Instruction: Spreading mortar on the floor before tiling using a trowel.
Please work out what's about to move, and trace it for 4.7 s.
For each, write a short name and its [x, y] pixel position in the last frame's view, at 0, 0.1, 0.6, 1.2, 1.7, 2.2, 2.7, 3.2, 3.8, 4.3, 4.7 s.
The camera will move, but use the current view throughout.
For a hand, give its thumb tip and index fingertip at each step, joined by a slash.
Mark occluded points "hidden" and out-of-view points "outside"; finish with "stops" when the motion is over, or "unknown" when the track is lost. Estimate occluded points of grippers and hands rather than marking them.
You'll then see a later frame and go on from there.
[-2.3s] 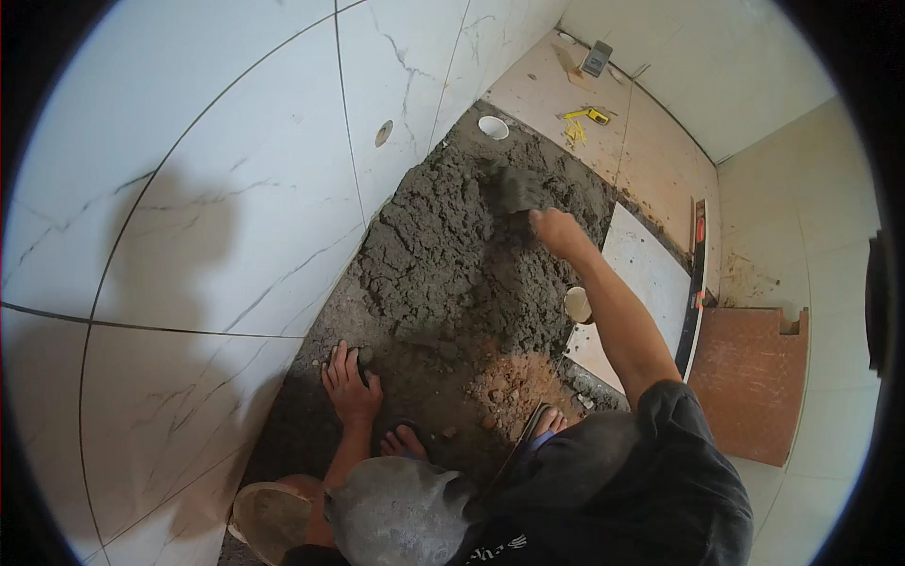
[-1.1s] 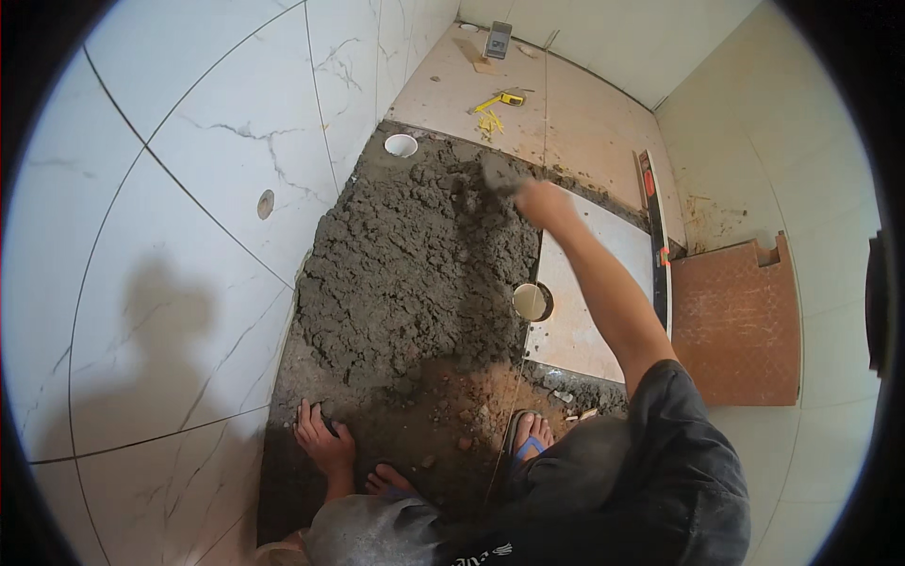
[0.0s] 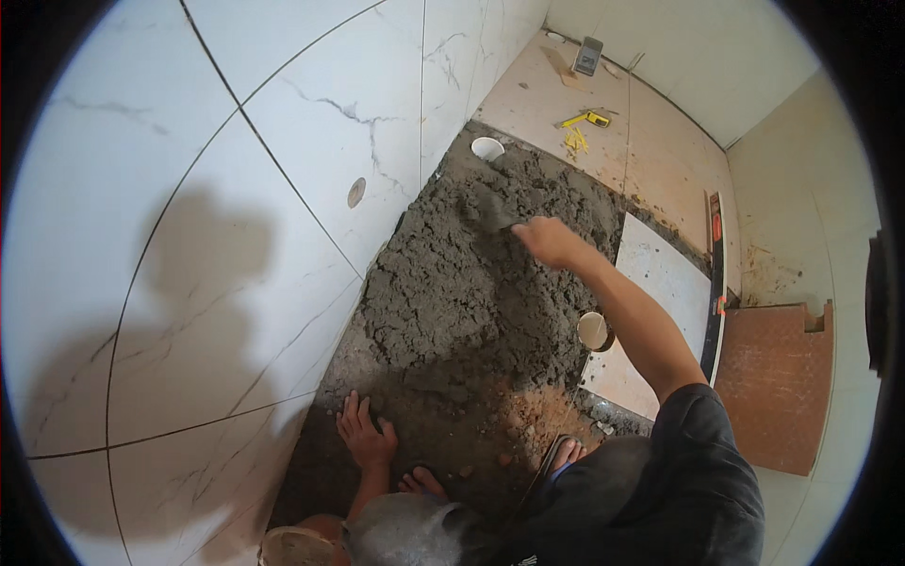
metal masonry trowel: [498, 218] [444, 237] [497, 206] [528, 203] [498, 197] [505, 250] [591, 210] [563, 237] [586, 199] [548, 189] [534, 204]
right hand: [521, 233]/[539, 249] [470, 248]/[488, 257] [520, 226]/[527, 227] [542, 219]/[546, 223] [518, 210]/[536, 215] [526, 266]/[544, 262] [590, 225]/[604, 238] [584, 260]/[593, 260] [598, 223]/[605, 216] [551, 204]/[548, 220] [556, 221]/[567, 217]

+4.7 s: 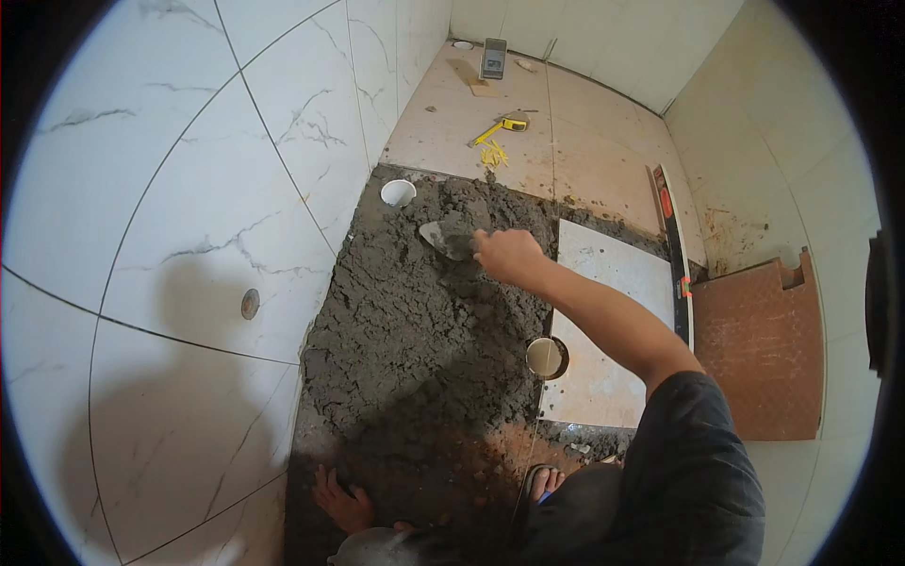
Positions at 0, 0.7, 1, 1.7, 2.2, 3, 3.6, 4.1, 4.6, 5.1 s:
metal masonry trowel: [452, 241] [485, 198] [451, 204] [442, 199] [465, 192] [425, 189] [432, 226] [383, 279] [352, 272] [367, 240]
right hand: [479, 252]/[491, 244] [486, 199]/[505, 213] [474, 211]/[498, 218] [458, 204]/[476, 210] [477, 203]/[498, 212] [447, 193]/[456, 191] [446, 240]/[470, 247] [405, 274]/[423, 289] [368, 274]/[390, 290] [383, 245]/[405, 252]

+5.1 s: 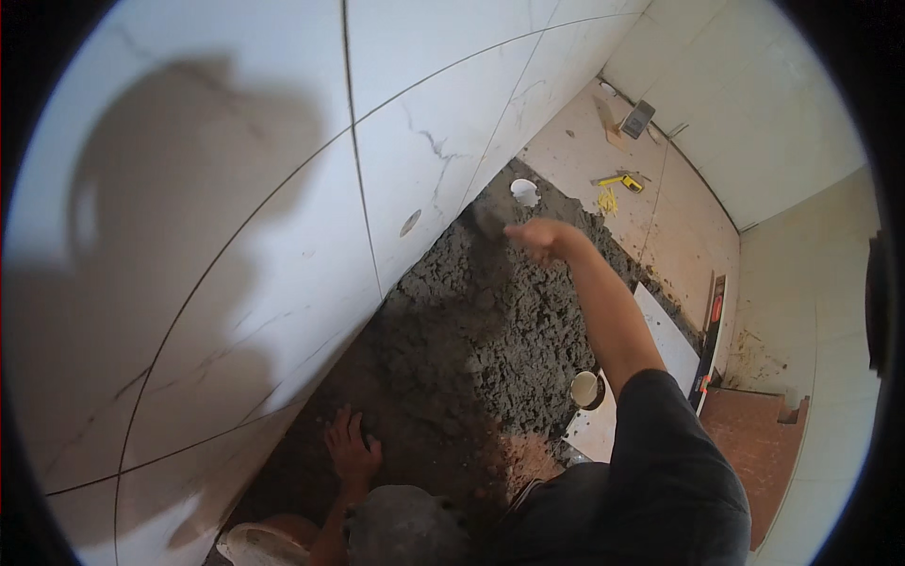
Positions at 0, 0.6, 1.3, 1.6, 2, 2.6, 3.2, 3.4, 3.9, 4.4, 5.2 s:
metal masonry trowel: [493, 221] [470, 250] [438, 299] [433, 299] [409, 344] [598, 271] [634, 292] [573, 310] [603, 299] [623, 284] [638, 269]
left hand: [369, 439]/[358, 415] [371, 440]/[358, 415] [372, 436]/[358, 413] [374, 433]/[360, 409] [371, 434]/[357, 411] [363, 431]/[354, 409] [354, 435]/[345, 411] [351, 436]/[341, 411] stops
right hand: [505, 232]/[522, 249] [483, 260]/[498, 279] [453, 319]/[473, 330] [445, 328]/[460, 318] [440, 358]/[458, 363] [591, 312]/[594, 299] [616, 328]/[624, 317] [588, 349]/[596, 338] [610, 324]/[619, 326] [620, 301]/[628, 305] [637, 285]/[636, 305]

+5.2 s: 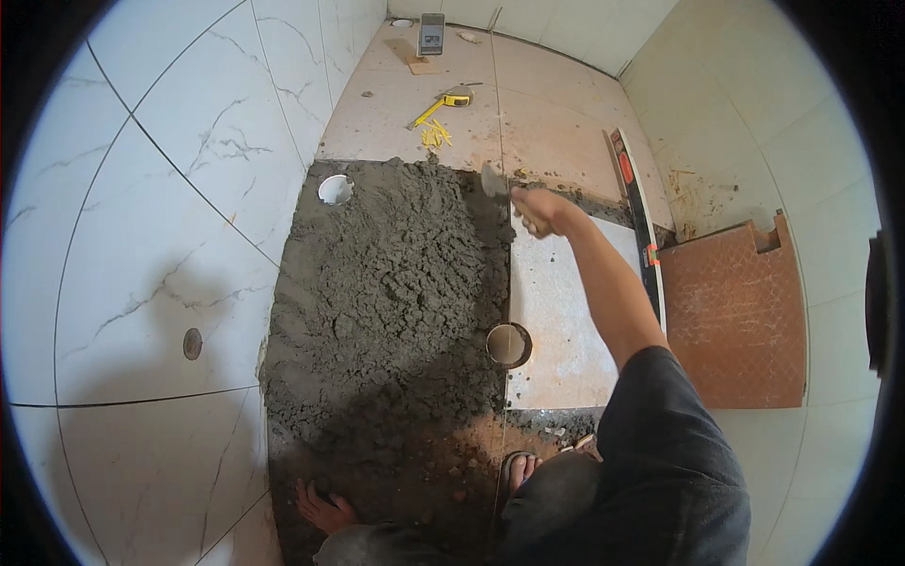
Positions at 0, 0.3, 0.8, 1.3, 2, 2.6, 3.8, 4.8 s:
metal masonry trowel: [496, 184] [440, 243] [443, 207] [429, 217] [446, 247] [494, 262] [468, 350] [476, 303]
right hand: [506, 201]/[516, 222] [458, 244]/[471, 271] [467, 240]/[465, 222] [467, 243]/[460, 226] [485, 275]/[472, 255] [511, 315]/[512, 291] [467, 361]/[484, 353] [491, 319]/[490, 333]

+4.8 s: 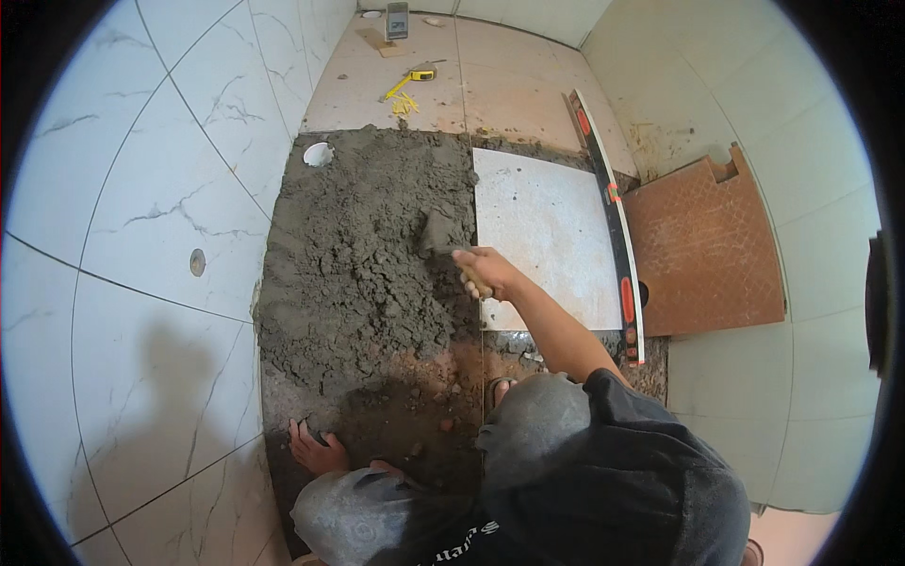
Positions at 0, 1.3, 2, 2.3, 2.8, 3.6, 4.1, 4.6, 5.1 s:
metal masonry trowel: [444, 238] [485, 172] [410, 248] [387, 84] [452, 221] [446, 224] [379, 312] [405, 282] [365, 342]
right hand: [458, 250]/[460, 266] [489, 181]/[494, 201] [424, 244]/[431, 257] [415, 147]/[426, 168] [447, 223]/[460, 236] [471, 252]/[483, 249] [438, 297]/[431, 287] [457, 290]/[451, 278] [398, 353]/[408, 346]

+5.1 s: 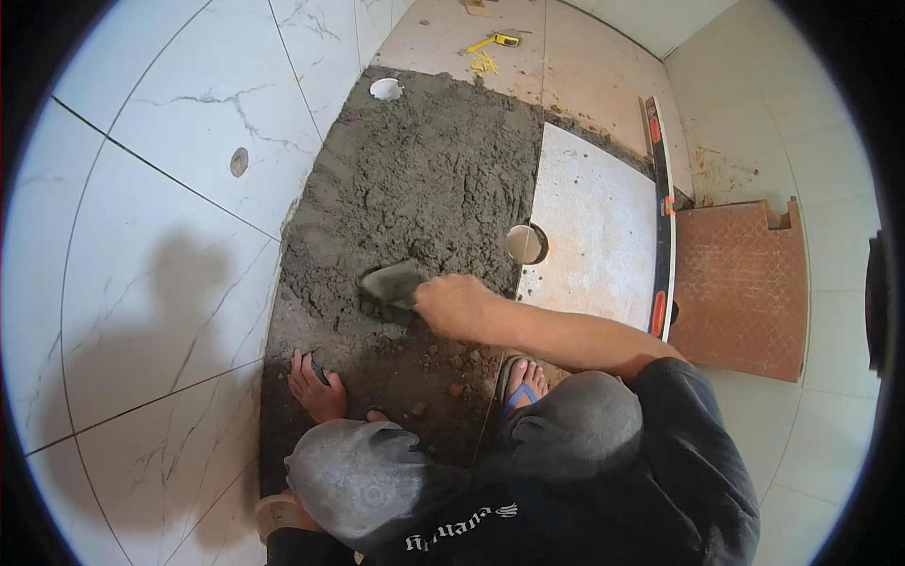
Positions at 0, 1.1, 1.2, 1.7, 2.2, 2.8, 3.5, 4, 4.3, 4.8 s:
metal masonry trowel: [397, 286] [516, 279] [513, 263] [488, 270] [471, 271] [506, 200] [497, 193] [502, 195] [474, 207] [440, 240]
right hand: [429, 305]/[440, 300] [542, 280]/[560, 285] [551, 278]/[567, 282] [526, 289]/[535, 276] [489, 296]/[496, 317] [521, 227]/[532, 249] [512, 207]/[526, 213] [523, 208]/[519, 236] [491, 222]/[492, 247] [469, 236]/[482, 262]

